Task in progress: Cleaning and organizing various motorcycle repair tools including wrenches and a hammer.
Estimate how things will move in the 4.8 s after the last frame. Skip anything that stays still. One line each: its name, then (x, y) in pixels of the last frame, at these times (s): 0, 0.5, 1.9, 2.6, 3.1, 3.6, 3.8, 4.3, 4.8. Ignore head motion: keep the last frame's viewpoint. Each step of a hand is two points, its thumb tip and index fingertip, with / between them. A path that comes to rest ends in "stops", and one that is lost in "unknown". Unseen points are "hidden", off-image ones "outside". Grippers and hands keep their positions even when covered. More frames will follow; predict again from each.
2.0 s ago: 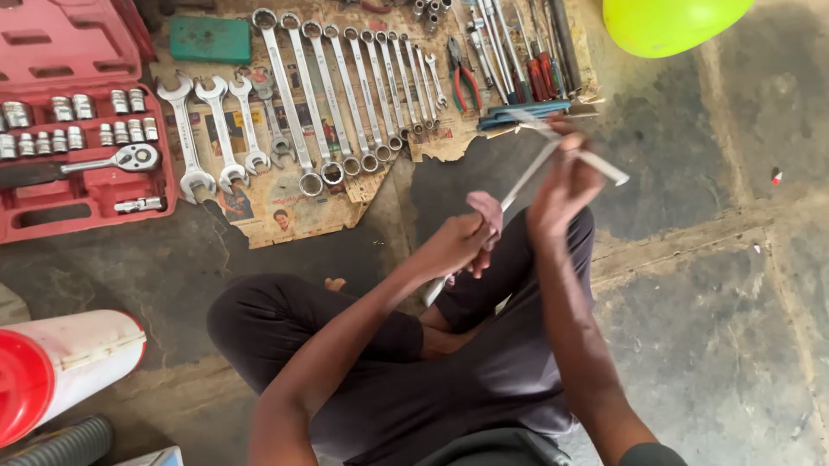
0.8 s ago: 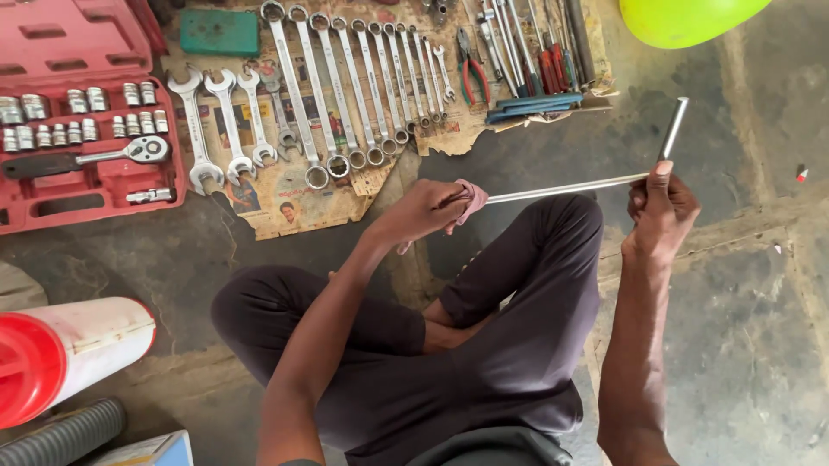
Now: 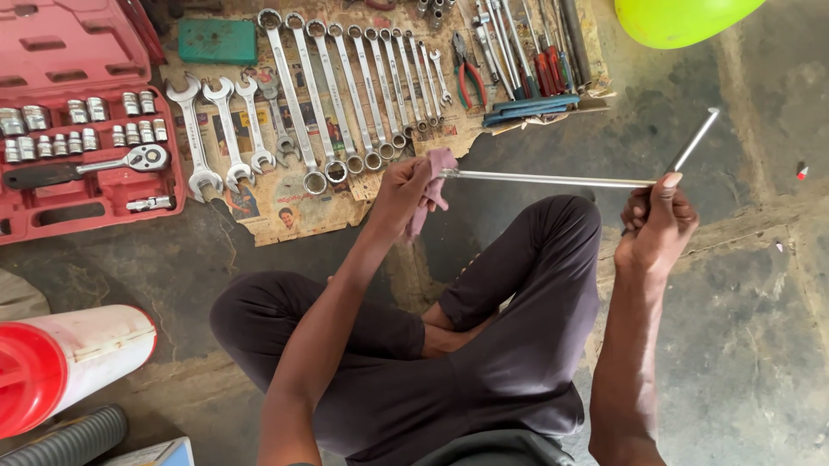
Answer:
chrome T-handle socket wrench: (551, 180) (500, 201) (463, 223) (459, 236) (487, 211) (480, 211) (458, 219) (428, 252) (428, 248)
pink cleaning rag: (431, 184) (400, 146) (360, 135) (393, 146) (381, 123) (438, 184) (416, 179) (374, 174) (396, 188)
left hand: (436, 161)/(437, 189) (399, 145)/(407, 145) (380, 135)/(379, 136) (359, 127)/(391, 118) (369, 131)/(381, 118) (410, 164)/(418, 133) (414, 154)/(422, 150) (354, 151)/(381, 147) (374, 170)/(399, 167)
right hand: (676, 178)/(646, 206) (590, 232)/(559, 241) (528, 280)/(507, 273) (516, 284)/(489, 300) (546, 272)/(516, 288) (534, 264)/(501, 275) (510, 273)/(484, 285) (462, 303)/(463, 298) (472, 297)/(457, 316)

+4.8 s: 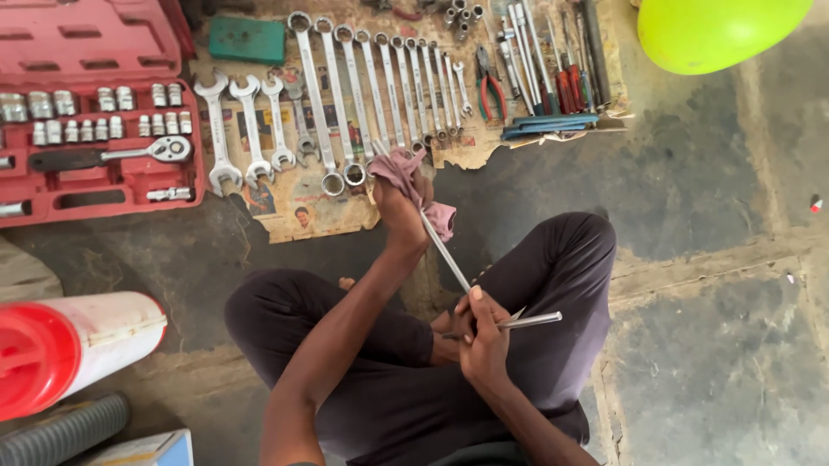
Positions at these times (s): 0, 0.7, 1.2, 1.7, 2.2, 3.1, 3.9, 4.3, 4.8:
chrome T-handle socket wrench: (437, 242) (435, 239) (439, 240) (448, 224) (427, 233) (492, 187) (549, 230) (590, 212) (564, 223)
pink cleaning rag: (407, 181) (398, 170) (402, 164) (425, 175) (365, 159) (490, 234) (508, 275) (487, 247) (446, 197)
left hand: (385, 161)/(410, 160) (378, 147)/(396, 141) (370, 143)/(416, 135) (441, 166)/(440, 164) (345, 133)/(370, 140) (493, 218)/(504, 223) (517, 245)/(531, 276) (484, 224)/(505, 232) (460, 191)/(472, 208)
right hand: (479, 292)/(463, 311) (482, 292)/(463, 312) (485, 293)/(463, 314) (475, 268)/(467, 274) (490, 271)/(475, 255) (547, 263)/(518, 190) (612, 182)/(596, 183) (678, 213)/(630, 203) (587, 213)/(551, 194)

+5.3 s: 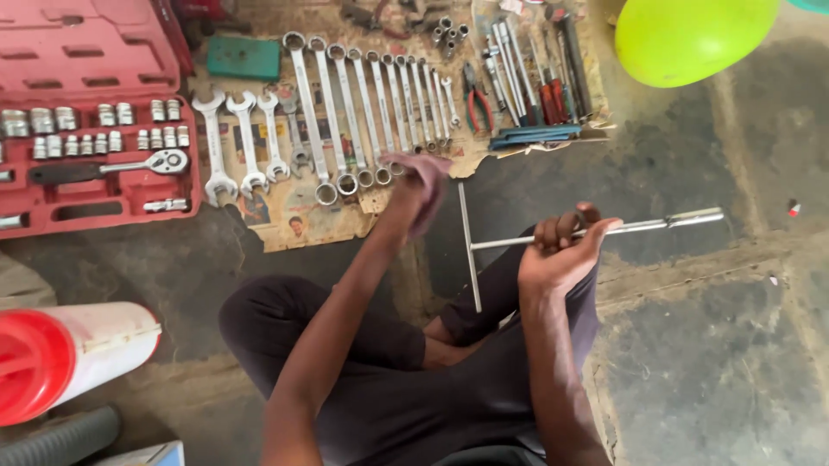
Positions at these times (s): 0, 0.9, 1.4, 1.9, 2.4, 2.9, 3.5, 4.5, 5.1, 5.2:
chrome T-handle socket wrench: (589, 230) (597, 214) (576, 219) (536, 218) (588, 205) (618, 212) (624, 248) (639, 247) (616, 254) (615, 255)
pink cleaning rag: (425, 181) (480, 244) (466, 237) (463, 244) (486, 272) (475, 226) (478, 247) (476, 223) (468, 223) (468, 226)
left hand: (412, 155)/(441, 164) (472, 225)/(487, 238) (466, 225)/(476, 233) (465, 228)/(469, 251) (484, 249)/(499, 274) (476, 239)/(480, 231) (481, 225)/(498, 229) (479, 236)/(487, 233) (469, 215)/(474, 213) (469, 216)/(475, 217)
right hand: (621, 226)/(580, 207) (613, 211)/(572, 207) (607, 211)/(566, 204) (552, 195)/(530, 206) (608, 189)/(591, 189) (625, 196)/(573, 199) (611, 220)/(552, 233) (655, 218)/(595, 218) (618, 221)/(563, 230) (617, 223)/(563, 231)

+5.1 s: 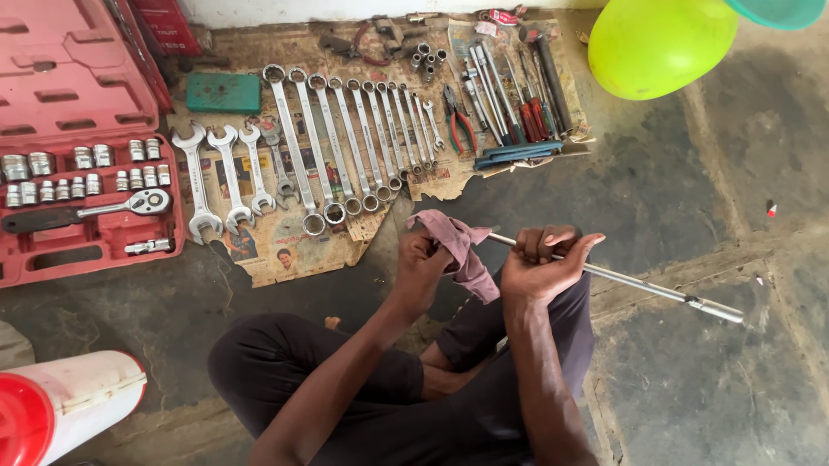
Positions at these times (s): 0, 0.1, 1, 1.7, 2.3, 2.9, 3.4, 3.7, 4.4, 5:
chrome T-handle socket wrench: (606, 273) (605, 274) (620, 289) (596, 282) (595, 280) (598, 283) (586, 287) (604, 269) (522, 175) (519, 108)
pink cleaning rag: (460, 249) (460, 251) (460, 258) (461, 263) (458, 255) (453, 251) (449, 247) (457, 251) (435, 254) (450, 269)
left hand: (461, 240)/(466, 239) (461, 241)/(467, 242) (459, 250)/(467, 249) (459, 250)/(470, 246) (461, 257)/(466, 261) (459, 259)/(469, 252) (459, 252)/(470, 245) (467, 270)/(479, 272) (440, 284)/(446, 278) (445, 295)/(446, 288)
right hand: (606, 241)/(553, 251) (605, 243)/(554, 253) (617, 256)/(560, 264) (600, 252)/(552, 262) (596, 251)/(548, 260) (601, 250)/(552, 264) (587, 257)/(544, 270) (617, 243)/(589, 249) (503, 205)/(488, 200) (524, 131)/(530, 127)

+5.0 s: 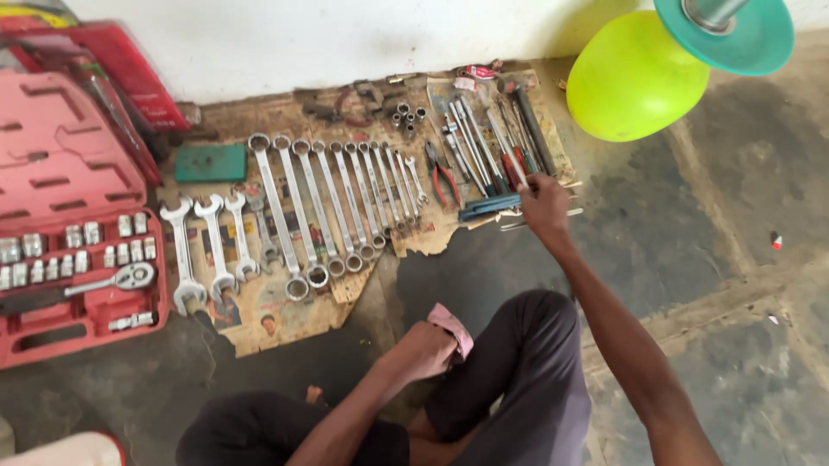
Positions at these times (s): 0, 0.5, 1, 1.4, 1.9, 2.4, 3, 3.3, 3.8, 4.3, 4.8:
chrome T-handle socket wrench: (512, 162) (499, 144) (498, 139) (495, 136) (495, 136) (495, 136) (493, 137) (491, 138) (493, 138) (498, 156) (498, 156)
pink cleaning rag: (452, 330) (469, 336) (471, 333) (468, 337) (483, 338) (484, 340) (492, 338) (494, 340) (495, 340) (483, 338) (473, 340)
hammer with gray metal handle: (531, 122) (531, 122) (531, 122) (531, 122) (531, 122) (531, 122) (531, 122) (531, 122) (531, 122) (531, 122) (576, 104)
left hand: (448, 358)/(450, 350) (466, 364)/(478, 353) (467, 361)/(480, 355) (468, 367)/(480, 356) (490, 347)/(492, 343) (475, 350)/(482, 348) (488, 348)/(485, 348) (489, 354)/(489, 347) (487, 357)/(491, 348) (479, 353)/(485, 348) (471, 352)/(478, 338)
right hand: (519, 185)/(525, 180) (513, 167)/(518, 158) (511, 176)/(517, 172) (525, 156)/(529, 160) (589, 179)/(593, 169) (503, 166)/(515, 155) (508, 171)/(515, 164) (505, 171)/(516, 162) (506, 167)/(520, 163) (593, 160)/(606, 156) (580, 163)/(594, 151)

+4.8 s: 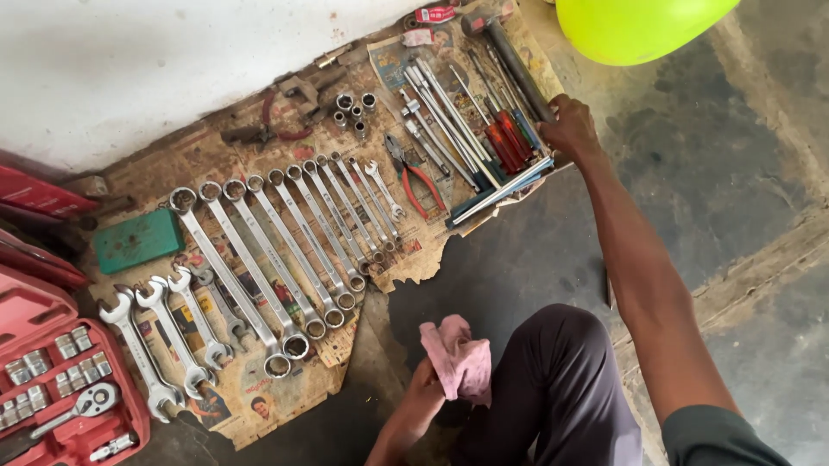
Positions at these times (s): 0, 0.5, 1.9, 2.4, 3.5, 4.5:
pink cleaning rag: (459, 361) (456, 368) (405, 438) (411, 462) (407, 382) (408, 402)
hammer with gray metal handle: (513, 65) (506, 58) outside outside outside outside
left hand: (458, 376)/(463, 356) (444, 357)/(447, 329) (409, 436)/(410, 401) (425, 453)/(423, 442) (402, 376)/(414, 370) (392, 358)/(402, 371)
right hand: (538, 123)/(551, 105) (516, 98)/(522, 105) outside outside outside outside

